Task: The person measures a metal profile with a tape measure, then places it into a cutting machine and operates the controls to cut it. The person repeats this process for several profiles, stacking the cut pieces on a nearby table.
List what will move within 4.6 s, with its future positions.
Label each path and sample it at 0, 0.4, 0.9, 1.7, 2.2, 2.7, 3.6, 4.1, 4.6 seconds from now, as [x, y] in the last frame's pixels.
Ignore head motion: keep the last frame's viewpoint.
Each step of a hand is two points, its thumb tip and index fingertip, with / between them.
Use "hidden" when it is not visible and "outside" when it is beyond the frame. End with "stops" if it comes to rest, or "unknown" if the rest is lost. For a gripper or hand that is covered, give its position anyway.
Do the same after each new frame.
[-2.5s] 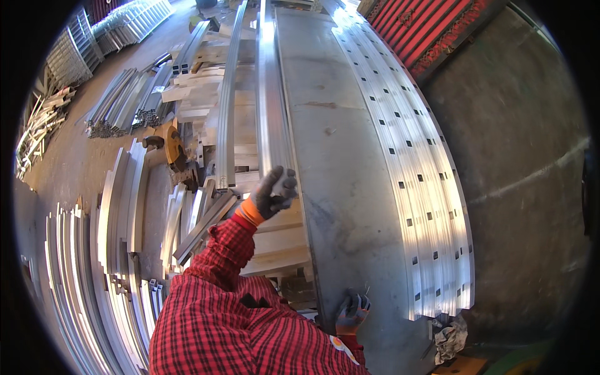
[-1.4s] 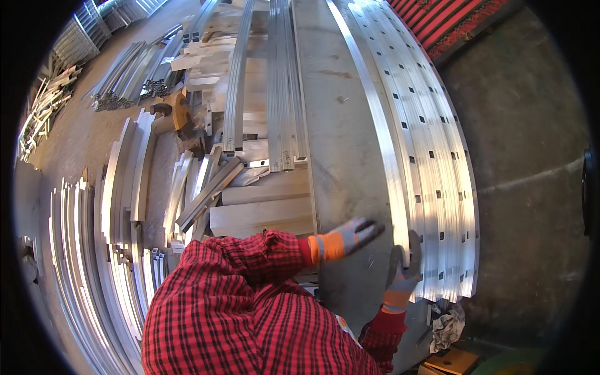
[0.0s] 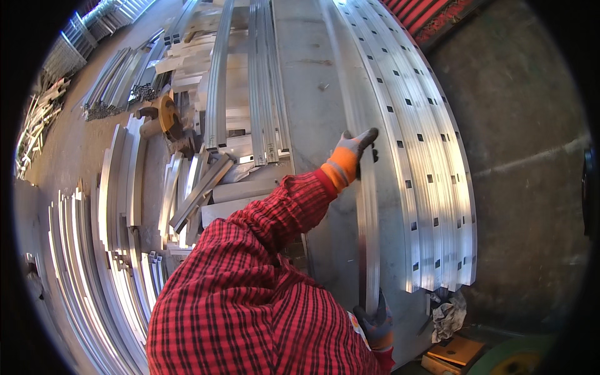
long ribbed aluminum profile: [364, 155] [479, 132] [556, 221] [505, 171] [349, 146] [355, 155] [362, 279] [369, 316] [378, 323]
left hand: [375, 129]/[368, 136] [513, 101]/[479, 61] [528, 260]/[541, 193] [499, 223]/[488, 161] [387, 216]/[356, 203] [366, 256]/[364, 242] [338, 216]/[374, 210] [341, 191]/[371, 189] [360, 204]/[383, 201]
right hand: [354, 309]/[373, 288] [371, 250]/[390, 234] [368, 248]/[382, 231] [373, 276]/[379, 268] [377, 323]/[389, 316] [359, 329]/[380, 322] [355, 313]/[374, 303] [368, 363]/[383, 360] [375, 371]/[386, 367]

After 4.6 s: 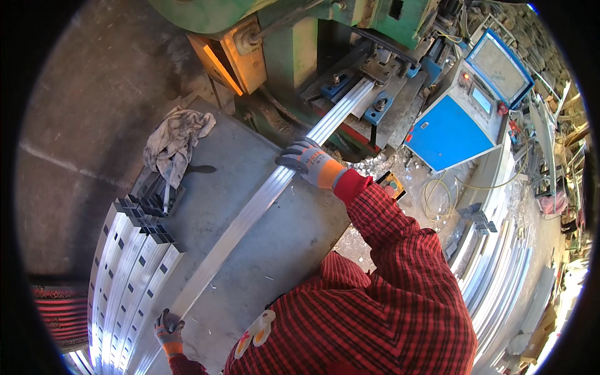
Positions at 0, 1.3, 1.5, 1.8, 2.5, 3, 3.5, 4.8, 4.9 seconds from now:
long ribbed aluminum profile: [239, 228] [236, 227] [237, 229] [246, 238] [238, 253] [246, 247] [271, 215] [262, 184] [273, 160]
left hand: [183, 326]/[166, 311] [173, 325]/[159, 307] [175, 328]/[161, 310] [190, 326]/[176, 310] [197, 316]/[183, 299] [212, 302]/[196, 283] [234, 268]/[220, 248] [246, 230]/[223, 213] [237, 229]/[225, 215]
right hand: [296, 168]/[279, 163] [298, 169]/[279, 160] [300, 168]/[281, 161] [311, 165]/[290, 159] [247, 253]/[232, 234] [266, 229]/[249, 210] [308, 177]/[290, 156] [319, 217]/[312, 201] [315, 221]/[307, 205]

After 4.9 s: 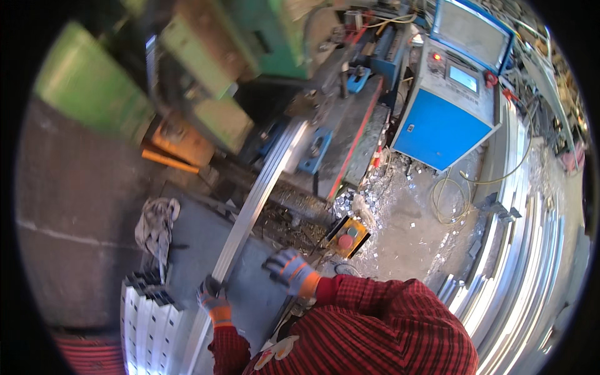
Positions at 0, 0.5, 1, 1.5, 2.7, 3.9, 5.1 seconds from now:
long ribbed aluminum profile: [246, 220] [243, 196] [237, 239] stops
left hand: [222, 288]/[209, 278] [213, 290]/[205, 280] [277, 303]/[264, 290] [285, 309]/[273, 295] [261, 338]/[250, 330] stops
right hand: [277, 280]/[266, 266] [267, 289]/[262, 283] [311, 264]/[304, 254] [371, 240]/[359, 228] [282, 287]/[269, 275] stops

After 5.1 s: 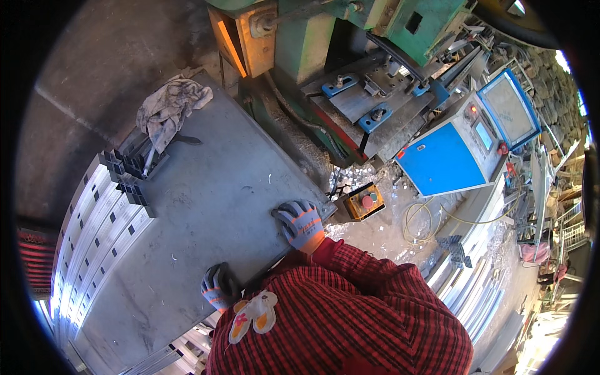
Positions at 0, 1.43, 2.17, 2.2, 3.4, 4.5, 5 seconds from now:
right hand: [283, 229]/[276, 212] [359, 197]/[361, 182] [314, 196]/[314, 183] stops

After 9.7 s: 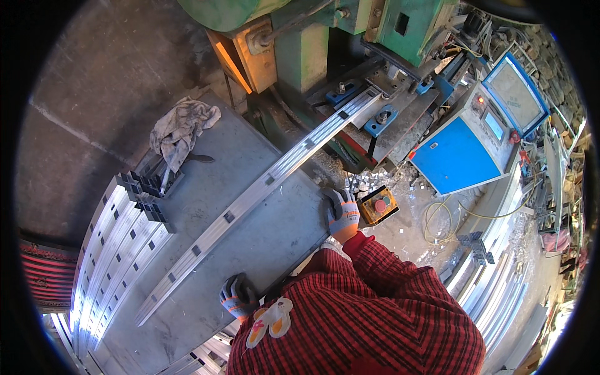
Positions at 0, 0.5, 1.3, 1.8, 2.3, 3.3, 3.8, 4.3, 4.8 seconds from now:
long ribbed aluminum profile: [247, 201] [247, 201] [247, 201] [247, 201] [247, 201] [224, 206] [249, 175] [214, 217] [167, 256]
left hand: [247, 288]/[241, 276] [247, 289]/[242, 277] [247, 289]/[242, 277] [247, 289]/[241, 277] [247, 289]/[241, 277] [244, 229]/[227, 206] [252, 229]/[238, 200] [211, 281]/[200, 263] [188, 301]/[165, 283]
right hand: [328, 205]/[326, 191] [328, 205]/[327, 191] [328, 205]/[327, 191] [327, 206]/[327, 191] [328, 206]/[326, 192] [329, 199]/[328, 189] [298, 179]/[286, 158] [248, 242]/[237, 221] [199, 274]/[189, 256]

